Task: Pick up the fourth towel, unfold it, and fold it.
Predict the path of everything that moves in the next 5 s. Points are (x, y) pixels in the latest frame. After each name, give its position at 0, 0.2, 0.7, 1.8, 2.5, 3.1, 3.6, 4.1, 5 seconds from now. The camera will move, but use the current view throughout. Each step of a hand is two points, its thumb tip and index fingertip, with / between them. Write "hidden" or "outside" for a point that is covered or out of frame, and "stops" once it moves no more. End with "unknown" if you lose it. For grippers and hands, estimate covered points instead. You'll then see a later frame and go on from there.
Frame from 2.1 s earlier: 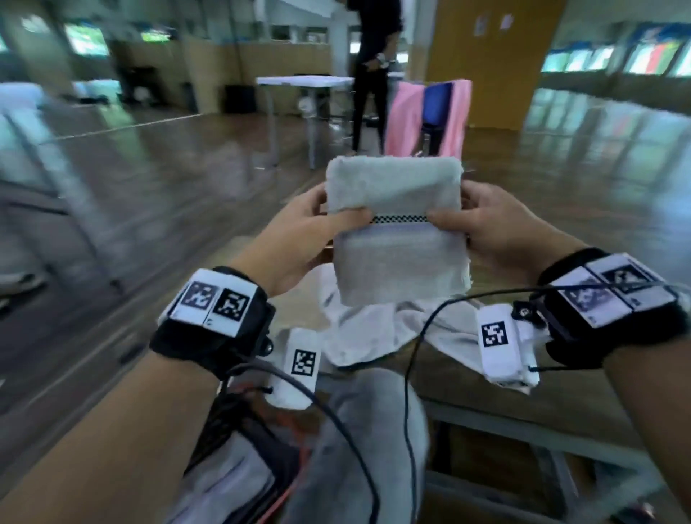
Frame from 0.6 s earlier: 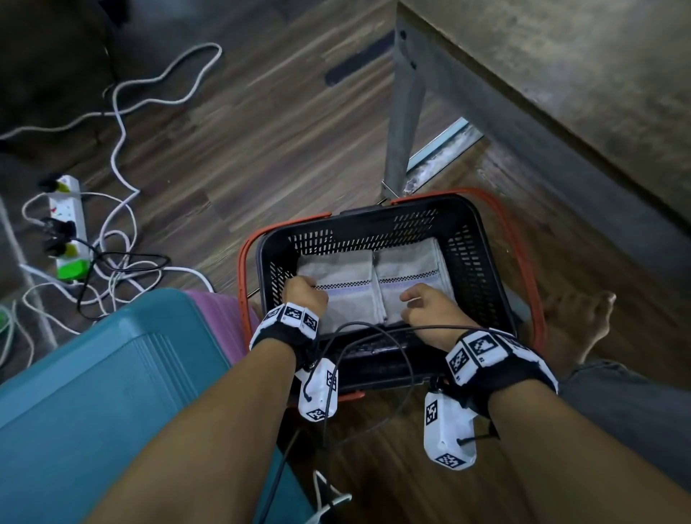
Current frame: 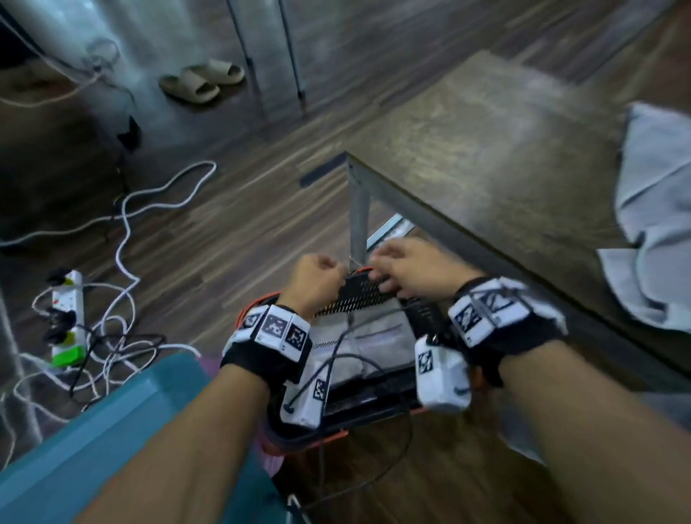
grey towel with checkered stripe: (656, 221) (656, 221) (656, 221) outside outside outside stops
left hand: (344, 267)/(347, 279) (478, 139)/(475, 164) outside outside outside outside outside outside outside
right hand: (369, 259)/(370, 264) (552, 80)/(536, 108) outside outside outside outside outside outside outside

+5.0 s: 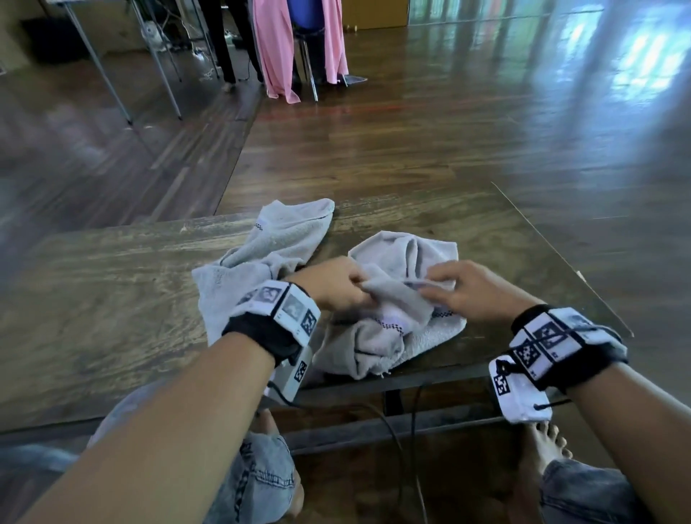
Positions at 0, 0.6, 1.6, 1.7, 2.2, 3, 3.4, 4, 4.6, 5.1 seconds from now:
grey towel with checkered stripe: (391, 303) (393, 115) (397, 161) (400, 175) (379, 207) (434, 270) (436, 364) (415, 312) stops
left hand: (371, 302)/(351, 298) (321, 100)/(315, 117) (332, 145)/(331, 139) (337, 172)/(336, 165) (306, 232)/(303, 233) (311, 271)/(294, 280) (313, 341)/(308, 354) (327, 227)/(320, 232) (341, 248)/(332, 252) (324, 267)/(322, 266)
right hand: (416, 291)/(432, 306) (475, 77)/(472, 88) (472, 128)/(471, 115) (474, 134)/(473, 123) (452, 219)/(445, 215) (565, 262)/(567, 278) (566, 327)/(566, 338) (479, 232)/(499, 235) (471, 247)/(485, 244) (489, 253)/(484, 257)

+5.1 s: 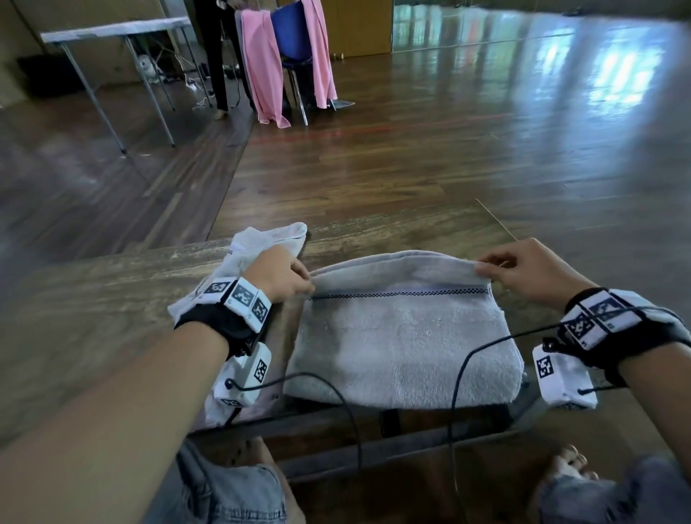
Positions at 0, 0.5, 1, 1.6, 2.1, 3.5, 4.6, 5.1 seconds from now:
grey towel with checkered stripe: (405, 335) (419, 355) (432, 350) (429, 343) (422, 346) (427, 331) (415, 330) (411, 223)
left hand: (314, 288)/(311, 288) (425, 283)/(433, 276) (447, 290)/(442, 292) (434, 269)/(427, 274) (424, 285)/(426, 290) (409, 277)/(397, 282) (328, 267)/(311, 245) (292, 139)/(285, 138)
right hand: (474, 269)/(468, 273) (426, 294)/(421, 292) (456, 283)/(457, 280) (443, 270)/(444, 261) (431, 277)/(436, 268) (479, 236)/(481, 237) (529, 243)/(535, 245) (554, 117)/(566, 109)

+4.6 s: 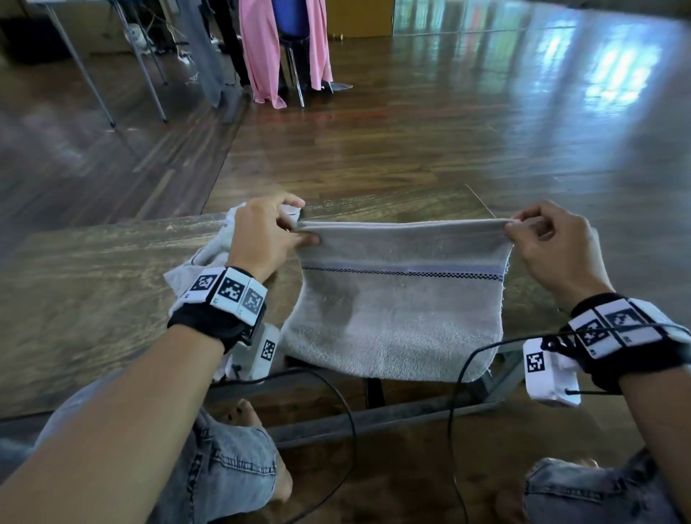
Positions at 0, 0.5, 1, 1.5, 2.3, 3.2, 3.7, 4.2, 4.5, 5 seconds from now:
grey towel with checkered stripe: (399, 299) (400, 197) (395, 246) (394, 286) (390, 287) (396, 250) (399, 252) (398, 253) (399, 291) (399, 289)
left hand: (320, 238)/(306, 217) (290, 111)/(284, 110) (305, 241)/(292, 243) (309, 254)/(298, 254) (313, 258)/(314, 249) (325, 262)/(301, 271) (311, 256)/(300, 256) (343, 271)/(347, 267) (359, 278)/(349, 285) (389, 310)/(383, 266)
right hand: (508, 222)/(514, 224) (535, 101)/(545, 92) (501, 247)/(499, 252) (473, 245)/(480, 250) (467, 259)/(472, 266) (480, 265)/(496, 276) (486, 257)/(506, 267) (443, 277)/(439, 278) (429, 297)/(450, 310) (395, 312)/(396, 275)

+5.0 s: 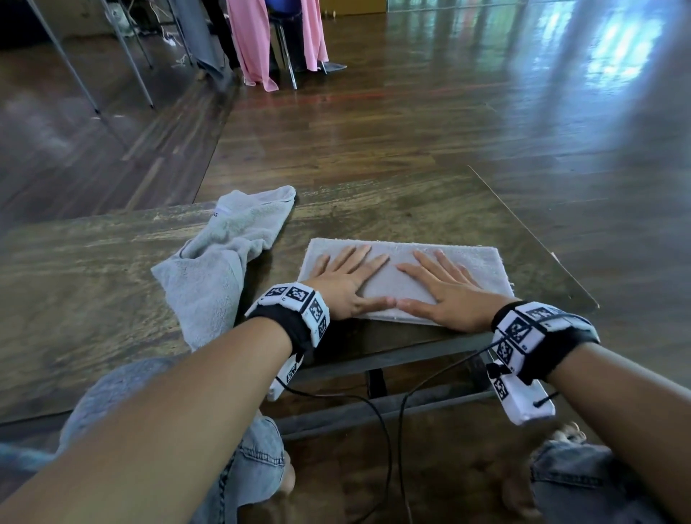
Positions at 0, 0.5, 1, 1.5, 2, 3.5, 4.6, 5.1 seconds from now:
grey towel with checkered stripe: (402, 279) (400, 282) (408, 270) (409, 282) (420, 265) (412, 272) (396, 284) (395, 280)
left hand: (391, 302)/(384, 254) (365, 308)/(339, 249) (385, 279)/(329, 267) (366, 294)/(360, 304) (369, 295)/(373, 294) (380, 240)/(373, 223) (384, 275)/(378, 247) (382, 268)/(357, 266)
right hand: (398, 303)/(398, 264) (423, 301)/(467, 252) (411, 327)/(410, 285) (437, 362)/(423, 283) (435, 302)/(433, 308) (448, 264)/(451, 261) (397, 288)/(424, 253) (402, 283)/(432, 253)

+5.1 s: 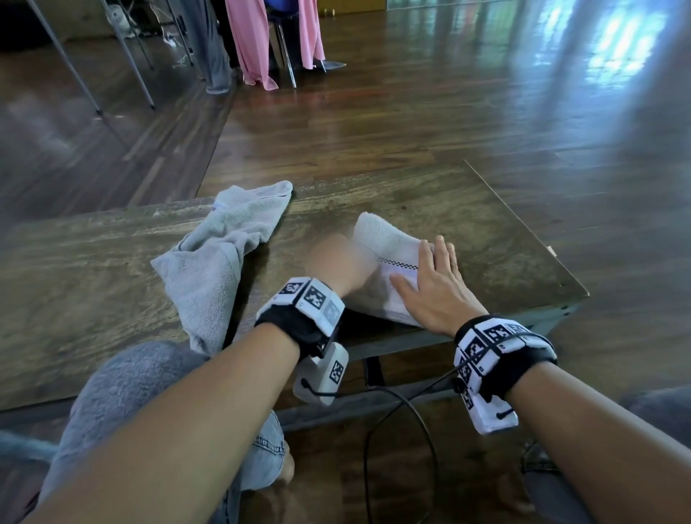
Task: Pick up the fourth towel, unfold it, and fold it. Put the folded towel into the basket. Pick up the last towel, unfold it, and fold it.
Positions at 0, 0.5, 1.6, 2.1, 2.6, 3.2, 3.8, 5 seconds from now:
grey towel with checkered stripe: (389, 270) (329, 172) outside outside outside outside outside hidden
grey towel with checkered stripe: (216, 257) (216, 257) (216, 257) (216, 257) (216, 257) (216, 257) (210, 247) (358, 239)
left hand: (376, 258)/(352, 257) (314, 174)/(281, 144) outside outside outside (107, 270)/(104, 284) (201, 247)/(203, 252) (339, 231)/(338, 200)
right hand: (395, 272)/(425, 244) (365, 154)/(368, 172) (28, 519)/(44, 482) (126, 501)/(127, 487) outside (107, 218)/(119, 222) (248, 261)/(239, 258) (377, 220)/(382, 213)

